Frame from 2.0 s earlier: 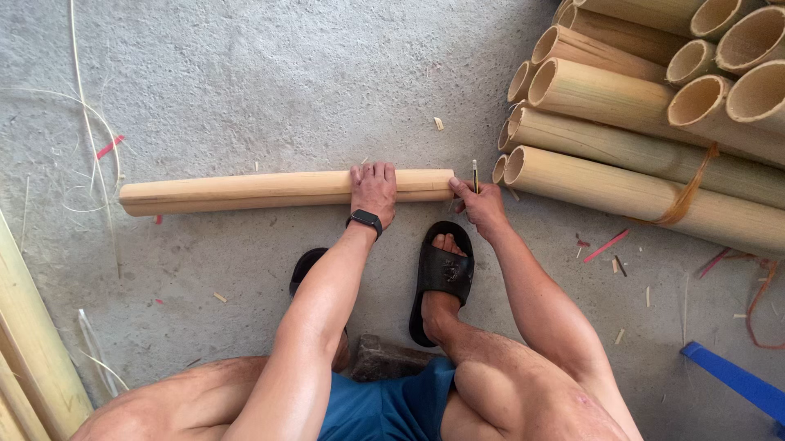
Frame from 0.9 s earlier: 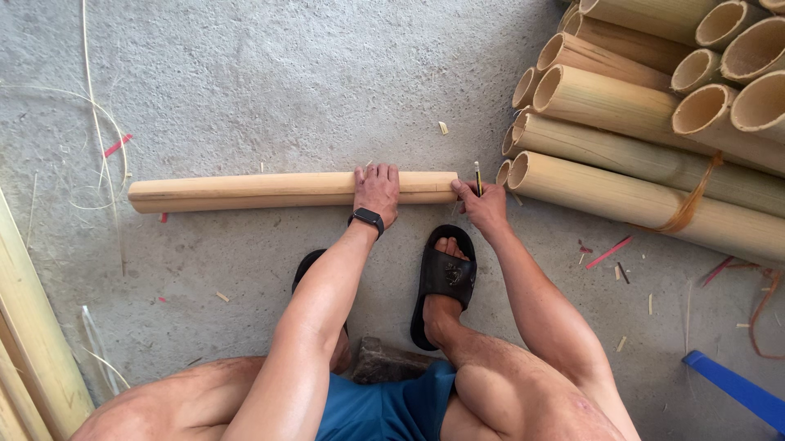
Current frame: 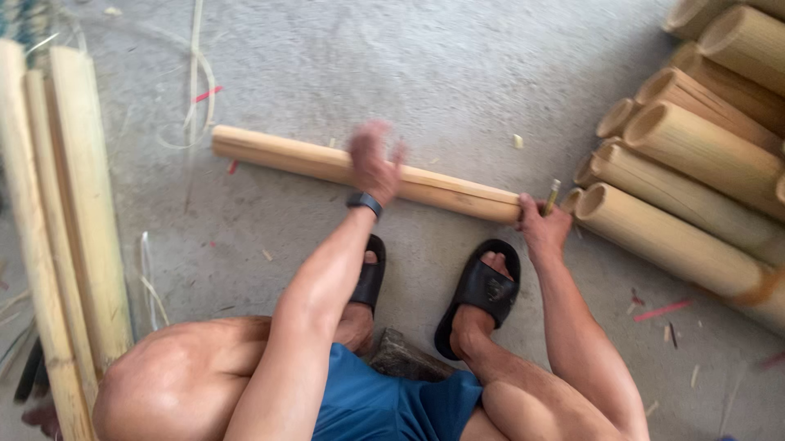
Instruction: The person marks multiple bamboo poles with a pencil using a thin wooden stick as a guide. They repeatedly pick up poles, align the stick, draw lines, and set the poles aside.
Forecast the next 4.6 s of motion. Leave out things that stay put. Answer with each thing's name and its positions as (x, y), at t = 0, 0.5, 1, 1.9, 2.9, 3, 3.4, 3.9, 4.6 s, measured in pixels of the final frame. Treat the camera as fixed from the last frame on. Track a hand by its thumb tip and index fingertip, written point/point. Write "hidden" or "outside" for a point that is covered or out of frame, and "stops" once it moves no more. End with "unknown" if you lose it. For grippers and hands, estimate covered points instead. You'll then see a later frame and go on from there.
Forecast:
tan bamboo pole: (365, 175) (369, 180) (374, 180) (351, 213) (353, 217) (352, 217) (351, 217) (348, 211) (346, 213)
thin wooden guide stick: (365, 173) (369, 176) (374, 177) (353, 218) (351, 220) (352, 210) (354, 187) stops
yellow and black pencil: (551, 198) (552, 207) (555, 201) (563, 231) (534, 233) (540, 235) (523, 239) (518, 231) (518, 232)
left hand: (405, 147)/(387, 129) (231, 140)/(210, 139) (238, 141)/(216, 138) (440, 243)/(455, 216) (457, 255)/(461, 222) (461, 238)/(458, 222) (441, 252)/(453, 217) (437, 247)/(450, 216) (438, 252)/(445, 219)
right hand: (524, 197)/(523, 207) (524, 200)/(523, 211) (530, 200)/(526, 208) (561, 209)/(526, 225) (499, 227)/(507, 233) (502, 228)/(510, 233) (491, 232)/(499, 236) (485, 228)/(495, 232) (486, 234)/(495, 238)

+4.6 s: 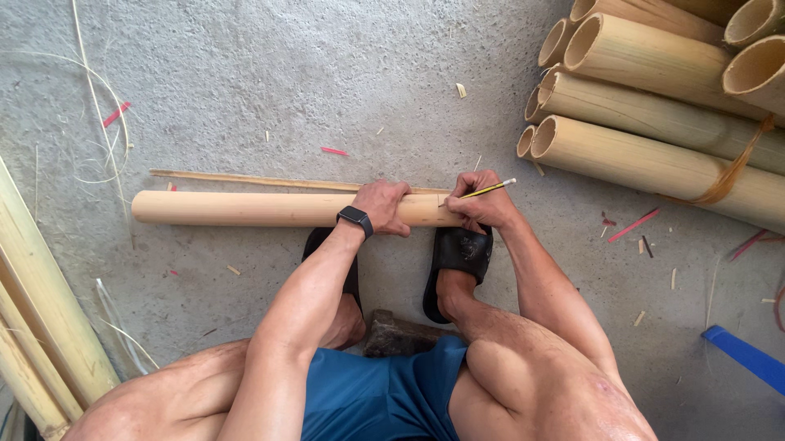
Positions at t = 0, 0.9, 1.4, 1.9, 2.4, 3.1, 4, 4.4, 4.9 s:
tan bamboo pole: (299, 209) (297, 213) (297, 208) (302, 218) (304, 220) (299, 212) (203, 239) (159, 264) (81, 326)
thick yellowish bamboo pole: (672, 174) (672, 174) (672, 174) (672, 174) (672, 174) (672, 174) (672, 174) (655, 171) (627, 165)
yellow and black pencil: (480, 192) (481, 190) (482, 188) (482, 188) (481, 187) (477, 193) (597, 169) (637, 161) (590, 149)
left hand: (405, 229)/(405, 193) (407, 230)/(404, 200) (410, 231)/(405, 194) (411, 230)/(408, 193) (411, 229)/(409, 192) (408, 223)/(409, 193) (306, 191)/(289, 159) (192, 212)/(139, 198) (214, 150)/(182, 111)
right hand: (448, 201)/(458, 203) (448, 202)/(459, 203) (449, 197)/(458, 200) (449, 196)/(458, 199) (448, 197)/(458, 199) (446, 205)/(455, 206) (594, 148)/(590, 141) (607, 190)/(642, 153) (572, 174)/(598, 142)

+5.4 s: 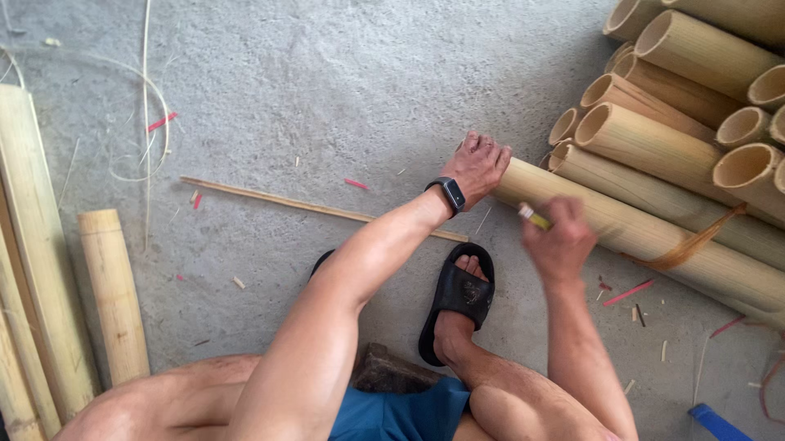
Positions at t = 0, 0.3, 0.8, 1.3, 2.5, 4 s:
thick yellowish bamboo pole: (632, 233) (583, 211) (428, 188) (428, 205) (433, 200) (371, 181)
thin wooden guide stick: (325, 209) (325, 209) (360, 230) (418, 217) (426, 197) (357, 184)
yellow and black pencil: (535, 218) (453, 246) (448, 255) (551, 249) (593, 253) (524, 229)
left hand: (486, 174)/(507, 140) (414, 149)/(439, 126) (274, 166)/(296, 140) (317, 156)/(296, 138) (278, 140)/(262, 141) (430, 224)/(449, 195)
right hand: (519, 209)/(536, 204) (465, 249)/(463, 229) (468, 254)/(455, 238) (522, 250)/(533, 233) (565, 246)/(566, 251) (492, 222)/(500, 227)

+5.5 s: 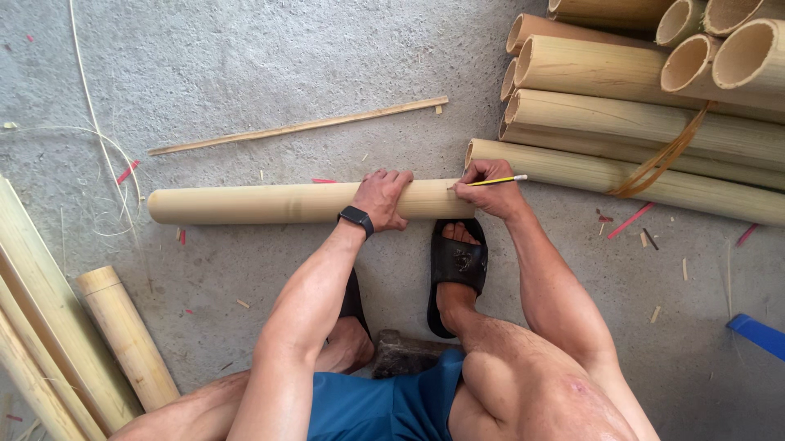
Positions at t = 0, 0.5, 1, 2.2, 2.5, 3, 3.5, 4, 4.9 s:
thick yellowish bamboo pole: (312, 202) (311, 198) (310, 209) (312, 226) (310, 223) (309, 219) (309, 217) (311, 216) (310, 208)
yellow and black pencil: (491, 181) (491, 175) (496, 191) (489, 199) stops
left hand: (402, 223)/(409, 179) (400, 219)/(406, 176) (398, 236)/(406, 192) (405, 245)/(402, 202) (404, 244)/(402, 204) (403, 242)/(399, 203) (405, 242)/(401, 201) (404, 242)/(401, 203) (405, 239)/(405, 195)
right hand: (455, 186)/(465, 190) (456, 181)/(466, 183) (457, 196)/(467, 199) (453, 207)/(464, 209) stops

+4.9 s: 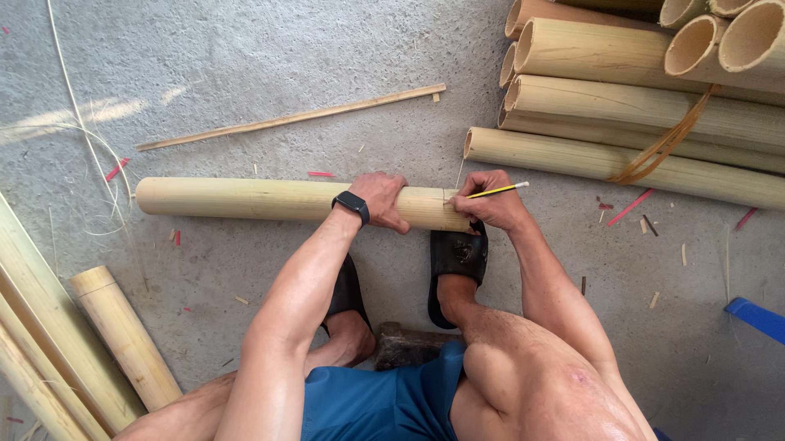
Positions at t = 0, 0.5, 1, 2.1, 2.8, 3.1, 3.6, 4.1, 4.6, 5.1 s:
thick yellowish bamboo pole: (305, 201) (305, 195) (296, 194) (148, 328) stops
slim pale green bamboo pole: (627, 167) (627, 167) (627, 167) (627, 167) (433, 163) (366, 177) (350, 166) (349, 165) (374, 164) (375, 164)
thin wooden guide stick: (292, 119) (292, 119) (292, 119) (292, 119) (292, 119) (295, 126) (339, 140) (357, 160) (372, 160) (372, 162)
yellow and black pencil: (491, 192) (492, 191) (488, 193) (497, 158) (459, 130) (399, 123) (483, 155) (483, 167) (460, 162) (456, 166)
left hand: (403, 230)/(402, 185) (404, 226)/(403, 184) (398, 230)/(401, 185) (388, 166)/(389, 138) (272, 171)/(282, 149) (229, 192)/(199, 185) (224, 175)/(205, 164) (220, 161)/(212, 156) (213, 163)/(206, 166) (389, 182)/(395, 140)
right hand: (453, 200)/(463, 204) (454, 199)/(463, 202) (451, 198)/(461, 202) (482, 135)/(465, 148) (462, 133)/(452, 116) (416, 122)/(404, 100) (478, 158)/(469, 146) (487, 167)/(474, 154) (459, 163)/(452, 154) (454, 168)/(448, 157)

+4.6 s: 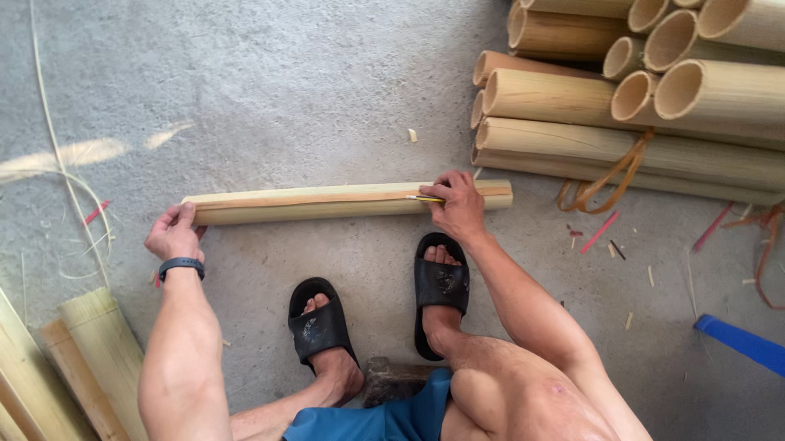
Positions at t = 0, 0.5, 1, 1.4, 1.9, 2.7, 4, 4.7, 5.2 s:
slim pale green bamboo pole: (347, 203) (348, 204) (286, 231) (275, 237) (274, 239) (289, 252) (290, 247) stops
thin wooden guide stick: (347, 197) (346, 202) (281, 233) (274, 241) (273, 242) (265, 220) stops
yellow and black pencil: (429, 198) (425, 203) (483, 210) (454, 224) (452, 225) (464, 231) (463, 229) stops
left hand: (191, 204)/(184, 206) (364, 218)/(369, 178) (317, 243)/(325, 213) (317, 254)/(323, 221) (318, 252)/(324, 220) (384, 263)/(380, 228) (381, 258)/(380, 227) stops
right hand: (428, 200)/(422, 192) (425, 204)/(418, 195) (458, 197)/(443, 218) (419, 230)/(428, 231) (421, 232)/(429, 233) (432, 236)/(441, 238) stops

